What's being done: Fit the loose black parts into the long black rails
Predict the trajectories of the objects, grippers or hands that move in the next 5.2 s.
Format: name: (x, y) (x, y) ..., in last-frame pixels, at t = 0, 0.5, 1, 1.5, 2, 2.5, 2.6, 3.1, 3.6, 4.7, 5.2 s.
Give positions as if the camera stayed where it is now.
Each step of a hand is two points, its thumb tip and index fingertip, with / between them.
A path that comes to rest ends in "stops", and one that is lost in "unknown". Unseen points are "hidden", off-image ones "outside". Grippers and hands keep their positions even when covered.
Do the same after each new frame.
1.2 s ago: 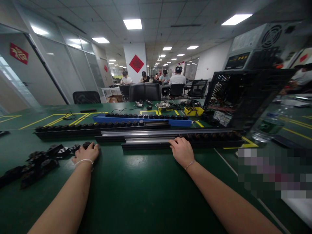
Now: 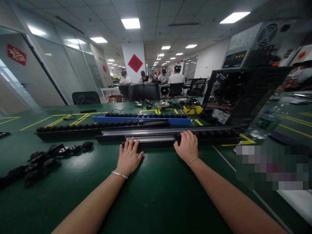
black plastic roller part: (178, 138) (175, 137) (170, 137) (165, 138) (161, 138) (160, 138) (159, 138) (153, 138) (151, 138) (139, 138) (137, 139)
left hand: (141, 152)/(138, 140) (142, 151)/(141, 140) (143, 151)/(142, 140) (148, 152)/(150, 142) (163, 152)/(164, 140) (168, 149)/(165, 136) (167, 148)/(165, 136) (160, 147)/(158, 137) (157, 147)/(156, 137) (147, 145)/(143, 137) (145, 145)/(141, 135)
right hand: (177, 142)/(179, 134) (177, 144)/(176, 134) (174, 145)/(171, 135) (172, 148)/(168, 135) (172, 151)/(166, 135) (173, 148)/(170, 135) (173, 148)/(170, 135) (173, 147)/(169, 136) stops

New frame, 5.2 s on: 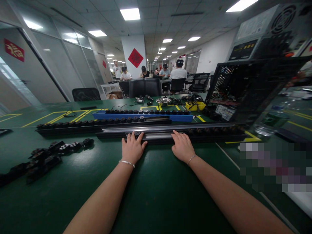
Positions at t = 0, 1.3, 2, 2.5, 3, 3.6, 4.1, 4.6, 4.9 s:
black plastic roller part: (137, 136) (126, 136) (102, 141) (98, 142) (93, 144) stops
black plastic roller part: hidden hidden hidden hidden hidden hidden (180, 135) (174, 134) (169, 135)
left hand: (146, 142)/(142, 132) (132, 136)/(131, 134) (110, 138)/(107, 138) (109, 134)/(104, 132) (142, 143)/(138, 134) (142, 150)/(139, 138) (143, 150)/(141, 139) (157, 150)/(160, 140) (174, 150)/(174, 137)

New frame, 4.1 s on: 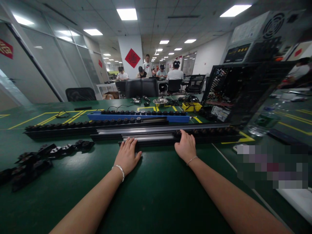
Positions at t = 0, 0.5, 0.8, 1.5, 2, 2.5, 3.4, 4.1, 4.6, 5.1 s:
black plastic roller part: (177, 136) (172, 136) (167, 136) (166, 136) (156, 136) (144, 137) (122, 138) (99, 143) (87, 143) (87, 144)
left hand: (140, 152)/(137, 140) (154, 152)/(157, 141) (171, 151)/(171, 138) (173, 146)/(170, 135) (163, 145)/(160, 135) unknown
right hand: (180, 142)/(181, 131) (178, 143)/(175, 132) (177, 143)/(170, 133) (177, 143)/(175, 132) stops

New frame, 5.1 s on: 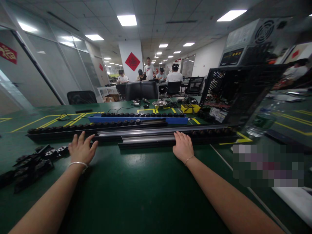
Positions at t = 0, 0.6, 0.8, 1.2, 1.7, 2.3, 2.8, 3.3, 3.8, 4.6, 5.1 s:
black plastic roller part: hidden hidden hidden hidden (183, 137) (179, 137) (170, 137) (164, 136) (163, 137) (164, 136) (161, 137)
left hand: (98, 140)/(95, 136) (135, 154)/(132, 141) (135, 153)/(133, 141) (137, 153)/(136, 142) (137, 153)/(137, 142) (136, 153)/(137, 142) (139, 153)/(139, 142) (150, 151)/(156, 142) (162, 146)/(168, 137) (163, 144)/(168, 138) (159, 145)/(165, 138)
right hand: (177, 144)/(175, 134) (179, 143)/(175, 133) (182, 138)/(181, 128) (182, 136)/(187, 128) (181, 138)/(184, 128) (178, 140)/(180, 131) (174, 143)/(172, 134) (171, 146)/(168, 135) (172, 147)/(167, 135) (176, 146)/(172, 135) (176, 146)/(172, 135)

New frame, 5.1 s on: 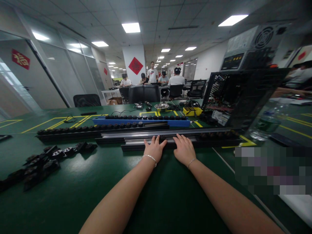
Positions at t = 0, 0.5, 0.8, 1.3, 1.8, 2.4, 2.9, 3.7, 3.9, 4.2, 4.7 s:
black plastic roller part: (162, 139) (159, 139) (155, 139) (149, 139) (142, 140) (133, 139) (125, 141) (120, 142) (120, 141) (100, 145) (94, 149)
left hand: (161, 148)/(166, 141) (157, 148)/(163, 140) (153, 148)/(159, 141) (146, 150)/(153, 141) (139, 151)/(145, 141) (132, 152)/(137, 142) (126, 152)/(129, 143) (122, 151)/(125, 143) (121, 151)/(123, 143) (108, 149)/(106, 144) (114, 145)/(112, 141)

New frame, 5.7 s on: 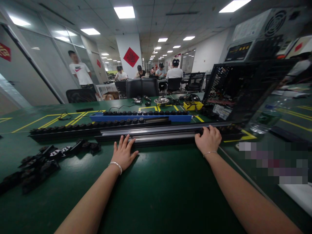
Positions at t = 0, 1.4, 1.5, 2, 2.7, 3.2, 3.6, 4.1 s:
black plastic roller part: (200, 133) (175, 135) (172, 135) (167, 135) (167, 135) (163, 135) (157, 136) (150, 136)
left hand: (136, 151)/(134, 139) (141, 150)/(139, 139) (143, 150)/(145, 138) (164, 147)/(171, 138) (170, 147)/(173, 136) (166, 148)/(168, 136) (161, 149)/(162, 136) (154, 149)/(156, 137)
right hand: (199, 134)/(202, 128) (180, 142)/(176, 133) (178, 143)/(174, 133) (179, 145)/(172, 133) (181, 144)/(175, 134) stops

